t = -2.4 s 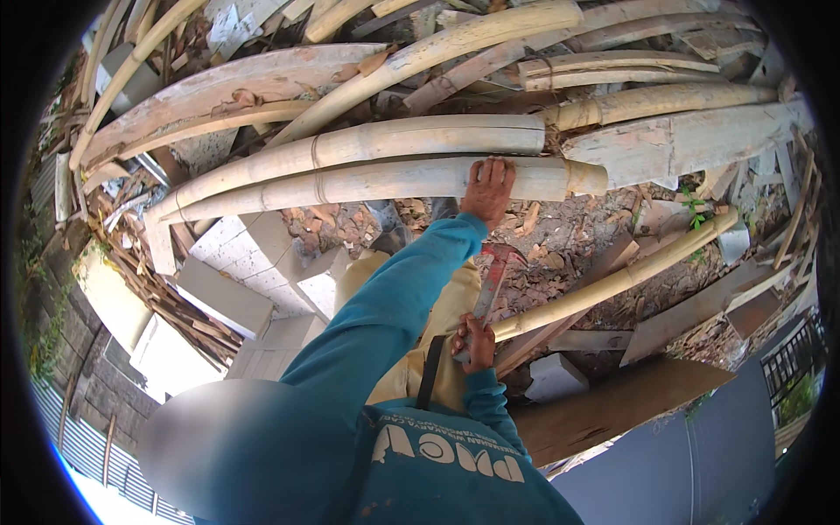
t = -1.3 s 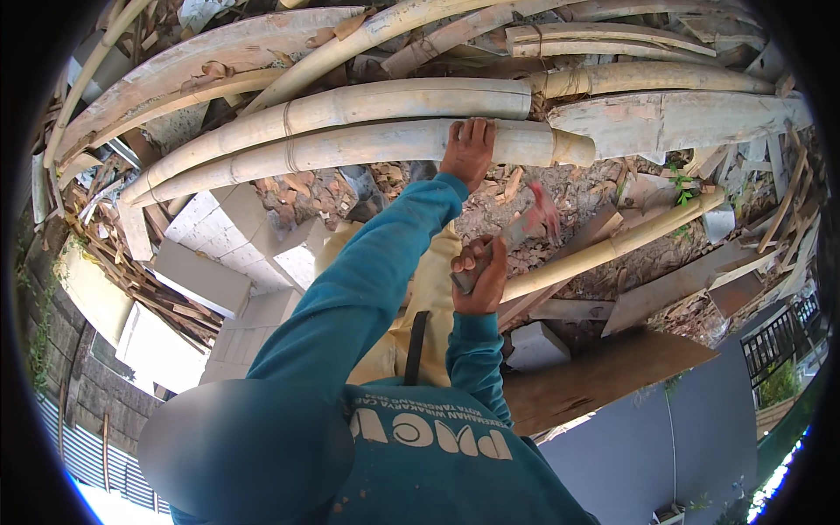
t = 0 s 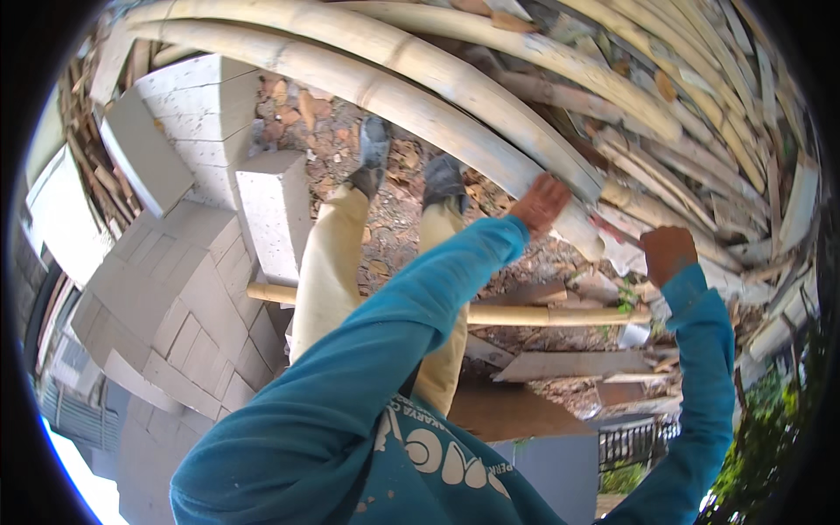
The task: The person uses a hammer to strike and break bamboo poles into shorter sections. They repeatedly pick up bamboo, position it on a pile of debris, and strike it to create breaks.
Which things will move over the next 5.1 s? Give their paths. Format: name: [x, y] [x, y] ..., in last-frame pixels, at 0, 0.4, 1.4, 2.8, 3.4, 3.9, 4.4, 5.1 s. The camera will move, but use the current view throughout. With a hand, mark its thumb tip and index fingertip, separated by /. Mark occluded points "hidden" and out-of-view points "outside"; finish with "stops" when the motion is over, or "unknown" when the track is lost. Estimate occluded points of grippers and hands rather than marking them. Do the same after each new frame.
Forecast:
red claw hammer: [617, 234] [596, 218] [642, 194] [595, 278] [548, 291] [528, 287] [525, 278] [520, 370]
bamboo pole with stepped end: [387, 100] [369, 88] [383, 103] [392, 90] [395, 94] [393, 100] [400, 97] [406, 86]
left hand: [551, 215]/[567, 189] [577, 219]/[584, 204] [496, 178]/[518, 145] [488, 183]/[513, 143] [480, 163]/[503, 135] [471, 173]/[497, 141] [478, 167]/[503, 143] [481, 163]/[507, 130]
right hand: [650, 258]/[647, 253] [623, 246]/[623, 236] [643, 126]/[637, 142] [577, 301]/[582, 297] [524, 328]/[529, 301] [509, 317]/[527, 303] [511, 283]/[509, 281] [478, 408]/[469, 400]

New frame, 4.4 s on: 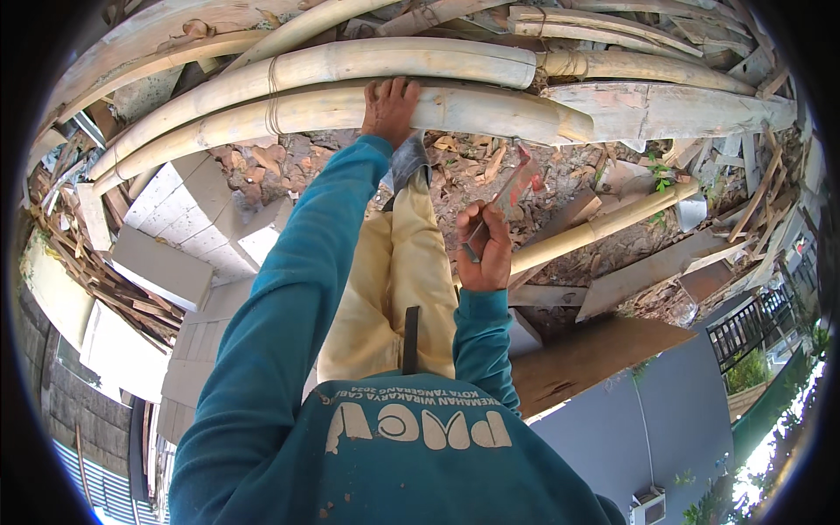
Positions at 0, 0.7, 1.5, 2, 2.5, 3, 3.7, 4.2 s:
red claw hammer: [503, 197] [535, 301] [418, 259] [461, 192] [416, 229] [410, 73] [408, 97] [408, 109]
bamboo pole with stepped end: [328, 108] [327, 97] [235, 139] stops
small bent piece of wire: hidden [504, 213] [371, 202] [225, 377] [225, 455] stops
left hand: [412, 122]/[416, 86] [412, 116]/[414, 74] [359, 172]/[377, 168] [225, 363]/[228, 353] [226, 435]/[226, 444] [299, 365]/[284, 358] [301, 382]/[289, 367] [196, 402]/[180, 390]
right hand: [489, 210]/[488, 210] [501, 364]/[491, 357] [425, 333]/[420, 325] [470, 221]/[473, 228] [426, 249]/[430, 253] [417, 120]/[419, 131] [423, 145]/[437, 129] [428, 161]/[438, 159]

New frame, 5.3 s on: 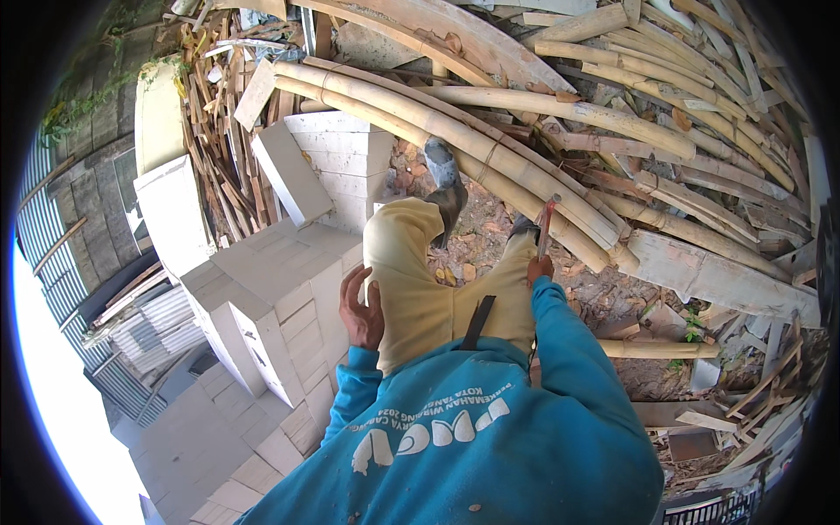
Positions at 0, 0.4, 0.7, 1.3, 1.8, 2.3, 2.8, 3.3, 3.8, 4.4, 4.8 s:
red claw hammer: [545, 227] [547, 228] [565, 214] [538, 229] [572, 218] [566, 204] [554, 210] [549, 208] [501, 163] [475, 163] [475, 164]
thick bamboo pole: [466, 139] [466, 139] [466, 139] [466, 139] [466, 139] [466, 139] [466, 139] [412, 130] [396, 117] [402, 126] [409, 127]
left hand: [374, 285]/[369, 271] [377, 281]/[372, 266] [364, 245]/[359, 229] [356, 238]/[353, 225] [374, 240]/[370, 227] [378, 269]/[375, 255] [387, 226]/[380, 211] [428, 152]/[430, 125] [435, 150]/[439, 128] [432, 148]/[443, 138] [431, 149]/[443, 138]
right hand: [533, 257]/[539, 259] [540, 257]/[545, 259] [552, 246]/[562, 247] [538, 259]/[546, 257] [560, 244]/[558, 252] [559, 225]/[558, 233] [548, 235]/[548, 244] [540, 243]/[549, 245] [504, 195]/[515, 180] [468, 179]/[467, 186] [465, 176]/[461, 183]

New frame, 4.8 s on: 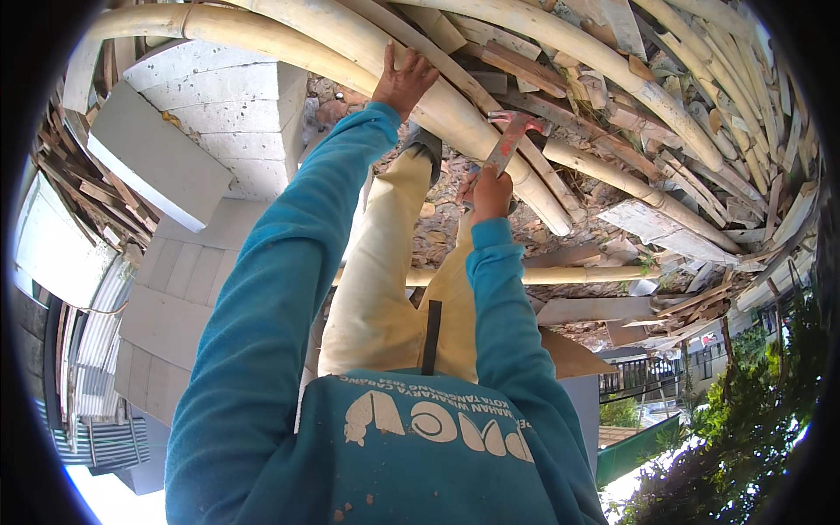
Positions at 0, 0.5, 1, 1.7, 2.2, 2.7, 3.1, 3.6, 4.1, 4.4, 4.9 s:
red claw hammer: [505, 144] [494, 159] [486, 160] [486, 150] [473, 162] [480, 159] [473, 164] [455, 161] [489, 149] stops
thick bamboo pole: [400, 81] [392, 73] [393, 73] [397, 68] [384, 67] stops
left hand: [406, 89]/[429, 71] [405, 89]/[424, 72] [406, 87]/[425, 73] [429, 94]/[442, 66] [485, 156]/[496, 147] [473, 165]/[482, 147] [503, 144]/[498, 165] [458, 153]/[457, 160] [499, 159]/[493, 154] [510, 136]/[509, 141] [505, 155]/[505, 155]
right hand: [488, 164]/[480, 172] [489, 189]/[477, 186] [477, 170]/[470, 169] [480, 141]/[480, 143] [482, 169]/[456, 172] [474, 160]/[463, 162] [467, 166]/[457, 175] [454, 174]/[447, 186] [487, 197]/[494, 203] [511, 188]/[520, 194] [506, 197]/[512, 200]

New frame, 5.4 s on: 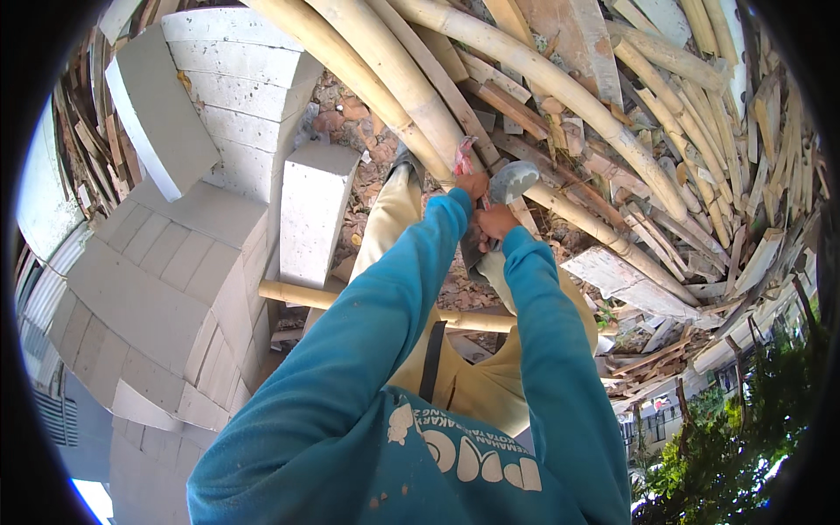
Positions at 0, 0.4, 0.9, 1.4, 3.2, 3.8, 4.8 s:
red claw hammer: [469, 173] [465, 181] [455, 183] [459, 181] [460, 193] [469, 182] [452, 173]
left hand: [483, 183]/[483, 188] [479, 190]/[478, 197] [468, 197]/[462, 209] [457, 211]/[450, 202] [471, 196]/[469, 190] [482, 193]/[476, 200] [401, 248]/[389, 236]
right hand: [476, 214]/[476, 227] [461, 228]/[463, 239] [445, 229]/[448, 237] [437, 222]/[455, 211] [459, 230]/[458, 239] [469, 222]/[467, 229] [416, 214]/[446, 200]

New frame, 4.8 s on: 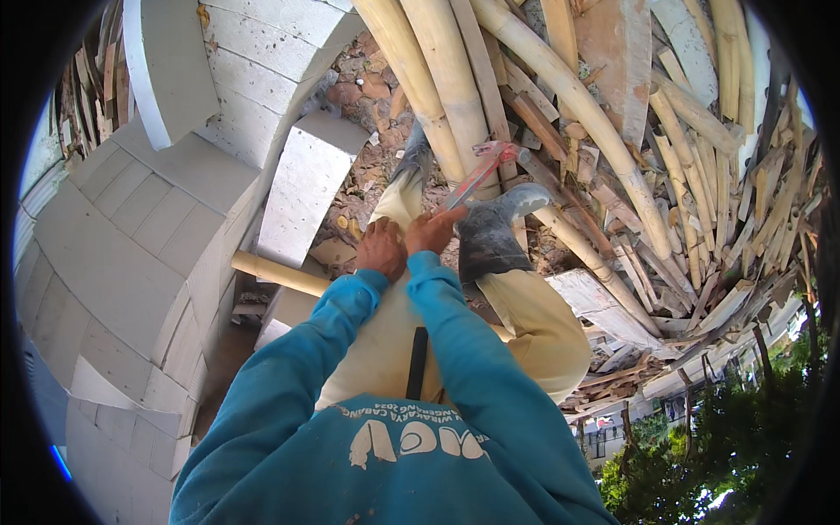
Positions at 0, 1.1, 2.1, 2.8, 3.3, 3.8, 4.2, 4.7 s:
red claw hammer: [475, 177] [513, 183] [544, 163] [504, 186] [537, 171] [559, 151] [527, 180] [504, 163]
left hand: [403, 242]/[392, 228] [415, 217]/[405, 211] [408, 218]/[399, 215] [405, 220]/[395, 215] [406, 209]/[394, 206] [417, 217]/[405, 215] [468, 184]/[456, 189] [510, 180]/[496, 181]
right hand: [430, 211]/[463, 203] [493, 221]/[502, 223] [553, 207]/[556, 204] [476, 219]/[475, 221] [537, 213]/[538, 216] [585, 183]/[586, 187] [509, 214]/[511, 220] [474, 223]/[488, 218]

